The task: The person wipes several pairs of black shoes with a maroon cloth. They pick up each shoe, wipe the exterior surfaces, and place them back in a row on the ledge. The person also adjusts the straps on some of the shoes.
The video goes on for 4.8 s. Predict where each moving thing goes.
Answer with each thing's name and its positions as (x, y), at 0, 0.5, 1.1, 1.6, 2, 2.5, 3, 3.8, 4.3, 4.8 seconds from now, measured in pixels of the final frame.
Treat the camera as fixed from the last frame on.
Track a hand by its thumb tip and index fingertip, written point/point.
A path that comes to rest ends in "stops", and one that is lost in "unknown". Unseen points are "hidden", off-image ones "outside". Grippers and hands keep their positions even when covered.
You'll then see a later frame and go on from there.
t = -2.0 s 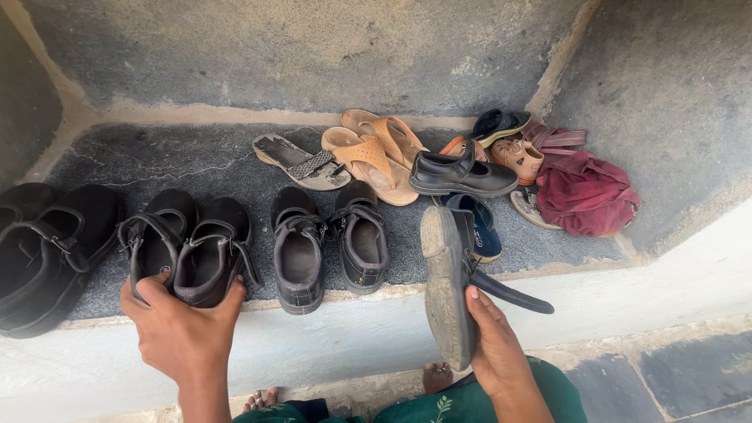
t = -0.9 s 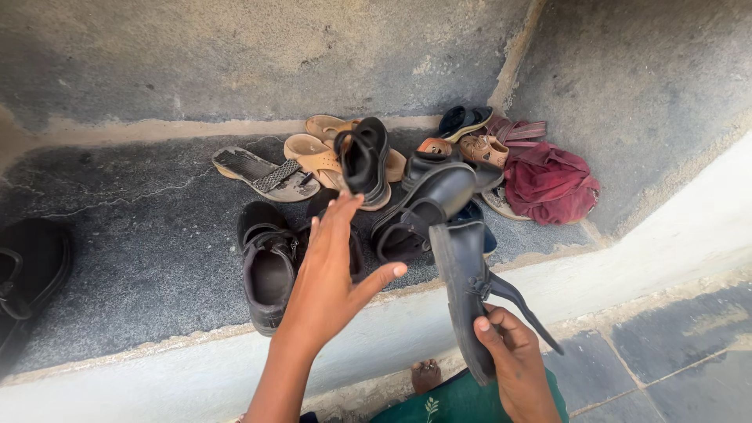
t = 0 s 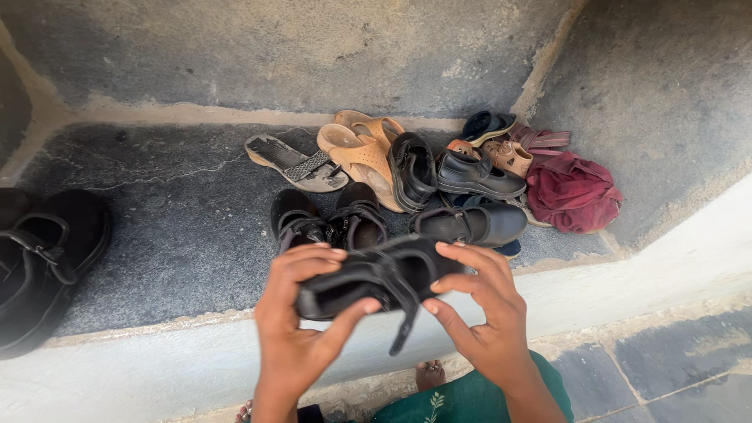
black strap shoe: (296, 223) (296, 223) (331, 230) (368, 216) (374, 215) (374, 218) (382, 219) (391, 228) (415, 216) (360, 249)
black strap shoe: (378, 278) (165, 258) (190, 243) (317, 238) (327, 243) (316, 241) (295, 243) (263, 246) (258, 225) (314, 236)
left hand: (376, 303)/(334, 269) (171, 276)/(102, 310) (134, 290)/(138, 290) (338, 298)/(331, 266) (358, 293)/(293, 254) (341, 281)/(272, 255) (229, 295)/(262, 270) (277, 294)/(304, 274) (216, 281)/(213, 256) (314, 280)/(293, 239)
right hand: (427, 305)/(441, 288) (309, 322)/(315, 290) (378, 248)/(368, 249) (437, 246)/(422, 229) (443, 249)/(426, 229) (441, 251)/(426, 228) (450, 252)/(436, 234) (451, 260)/(435, 241) (473, 255)/(457, 235) (397, 324)/(401, 305)

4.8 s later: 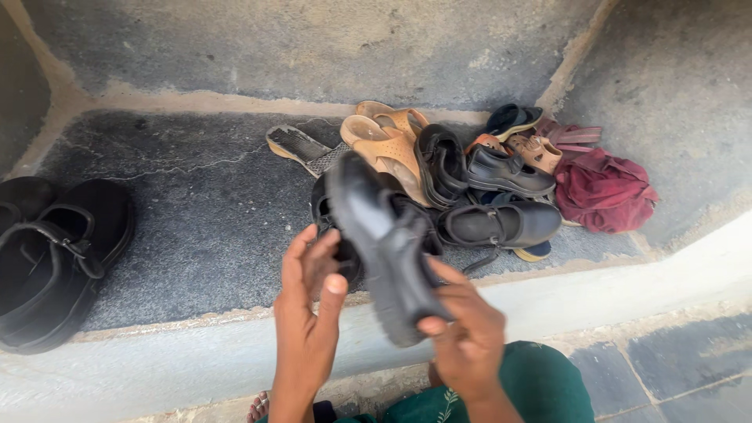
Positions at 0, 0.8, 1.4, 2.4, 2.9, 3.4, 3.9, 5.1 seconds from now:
black strap shoe: (501, 224) (498, 223) (572, 175) (557, 185) stops
black strap shoe: (385, 244) (266, 244) (267, 249) (252, 246) (260, 236) (255, 261) (251, 261) (122, 310)
black strap shoe: (417, 223) (417, 223) (417, 223) (422, 218) (413, 221) (412, 226) (416, 253) (188, 286)
left hand: (337, 276)/(312, 232) (273, 298)/(237, 239) (270, 296)/(239, 243) (256, 290)/(226, 244) (301, 276)/(220, 236) (241, 272)/(209, 248) (260, 286)/(241, 263) (86, 345)/(60, 305)
right hand: (425, 324)/(426, 303) (443, 258)/(454, 238) (563, 179)/(572, 164) (488, 228)/(455, 221) (483, 229)/(455, 219) (482, 230)/(458, 222) (488, 264)/(447, 251) (261, 339)/(270, 299)

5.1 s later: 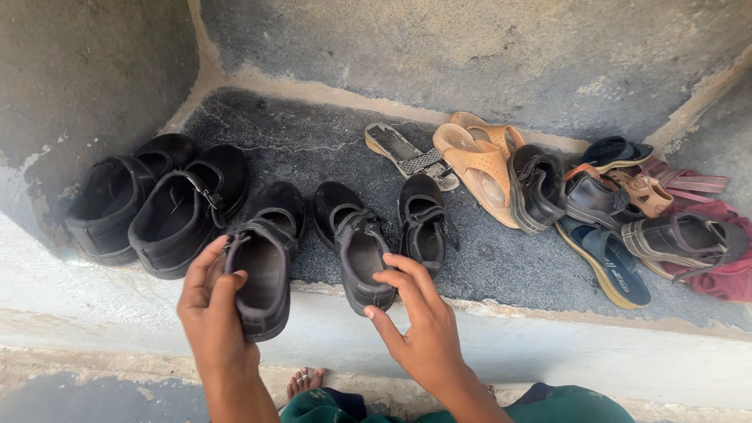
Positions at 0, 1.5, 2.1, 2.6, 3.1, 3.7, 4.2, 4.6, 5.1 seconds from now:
black strap shoe: (266, 256) (255, 228) (474, 248) (487, 255) (481, 259) (487, 263) (489, 264) (475, 273) (481, 267)
black strap shoe: (354, 244) (324, 234) (525, 278) (546, 283) (547, 309) (556, 311) (556, 304) (542, 332) (551, 313)
maroon cloth: (723, 264) (723, 264) (723, 264) (723, 264) (723, 264) outside (609, 215) (554, 219) (517, 242)
left hand: (239, 276)/(227, 240) (281, 278)/(245, 272) (460, 322)/(447, 331) (525, 322)/(512, 297) (496, 320)/(489, 304) (503, 322)/(495, 310) (493, 320)/(502, 300) stops
right hand: (368, 312)/(381, 279) (318, 308)/(332, 271) (470, 348)/(493, 336) (494, 367)/(500, 347) (742, 300)/outside outside (690, 175)/(707, 168) (493, 264)/(494, 249) (527, 197)/(528, 192)

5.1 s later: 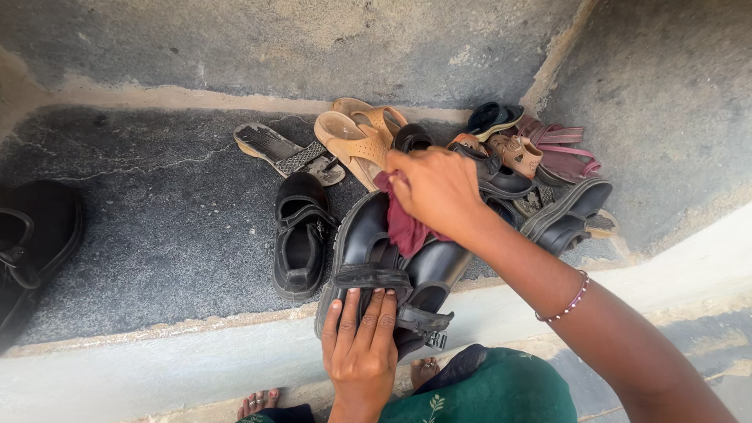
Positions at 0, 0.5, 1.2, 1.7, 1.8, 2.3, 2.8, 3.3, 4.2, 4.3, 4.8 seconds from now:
black strap shoe: (362, 261) (355, 255) (347, 257) (356, 249) (356, 250) (365, 253) stops
black strap shoe: (430, 294) (434, 297) (435, 295) (424, 281) (425, 278) (427, 284) (425, 282) (422, 291) (427, 274) (425, 278) (425, 289)
maroon cloth: (404, 221) (405, 250) (402, 240) (471, 210) (522, 197) (483, 286) (480, 295) (465, 310) (470, 306) (469, 323) (468, 311)
left hand: (381, 317)/(389, 290) (383, 315)/(388, 290) (382, 312)/(385, 292) (370, 308)/(372, 285) (373, 306)/(374, 282) (394, 302)/(395, 286) (392, 302)/(395, 286) (389, 300)/(393, 285) (392, 303)/(396, 289) stops
right hand: (394, 179)/(394, 174) (384, 243)/(380, 232) (392, 228)/(395, 220) (477, 158)/(484, 144) (571, 131)/(578, 124) (441, 234)/(444, 227) (431, 223)/(441, 219) (419, 236)/(426, 235) (452, 222)/(455, 214) (426, 246)/(430, 241) (415, 243)/(419, 238)

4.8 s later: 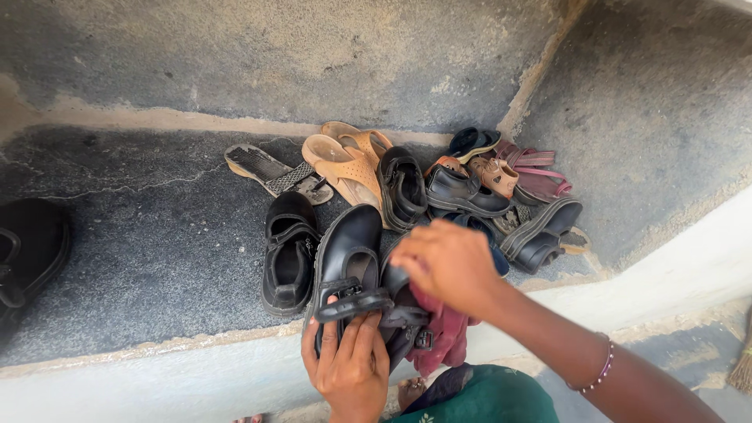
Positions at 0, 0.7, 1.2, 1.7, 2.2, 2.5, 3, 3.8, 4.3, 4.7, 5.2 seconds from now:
black strap shoe: (347, 273) (343, 279) (344, 262) (343, 253) (347, 252) (338, 250) (337, 251) (328, 276) (338, 289) (328, 290) (190, 299)
black strap shoe: (402, 308) (403, 304) (393, 294) (382, 288) (387, 293) (383, 292) (386, 296) (437, 282) (438, 288) (437, 294) (432, 295)
maroon cloth: (443, 329) (436, 334) (424, 347) (365, 412) (388, 394) (486, 272) (533, 255) stops
left hand: (369, 325)/(373, 311) (368, 325)/(368, 305) (368, 283)/(350, 295) (353, 271)/(333, 276) (358, 275)/(338, 280) (357, 275)/(337, 283) (368, 285)/(343, 296) (298, 307)/(300, 322) (279, 320)/(292, 329) (260, 329)/(271, 340) (139, 374)/(143, 395)
right hand: (391, 264)/(395, 259) (425, 255)/(431, 250) (421, 302)/(421, 299) (380, 345)/(391, 351) (400, 311)/(405, 314) (530, 191)/(537, 201) (420, 346)/(426, 299) (475, 325)/(466, 294) (492, 324)/(462, 299) (483, 320)/(459, 303) (476, 323)/(451, 303)

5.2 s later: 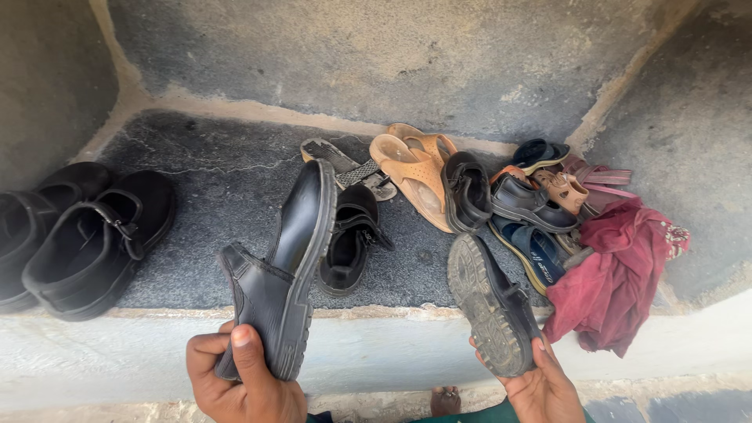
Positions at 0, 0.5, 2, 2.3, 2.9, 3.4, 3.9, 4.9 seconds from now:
black strap shoe: (282, 270) (189, 240) (187, 236) (189, 236) (193, 234) (193, 237) (191, 237) (187, 243)
black strap shoe: (492, 304) (495, 304) (252, 238) (253, 239) (252, 238) (252, 240) (252, 239) (246, 239)
left hand: (239, 327)/(239, 347) (203, 281)/(186, 299) (200, 272)/(190, 267) (200, 270)/(191, 264) (202, 269)/(194, 261) (203, 268)/(191, 260) (209, 265)/(184, 254) (98, 294)/(25, 285)
right hand: (539, 339)/(512, 316) (536, 341)/(508, 316) (221, 301)/(248, 285) (224, 299)/(247, 281) (218, 308)/(256, 240) (218, 310)/(254, 245) (219, 305)/(254, 241) (214, 311)/(250, 268)

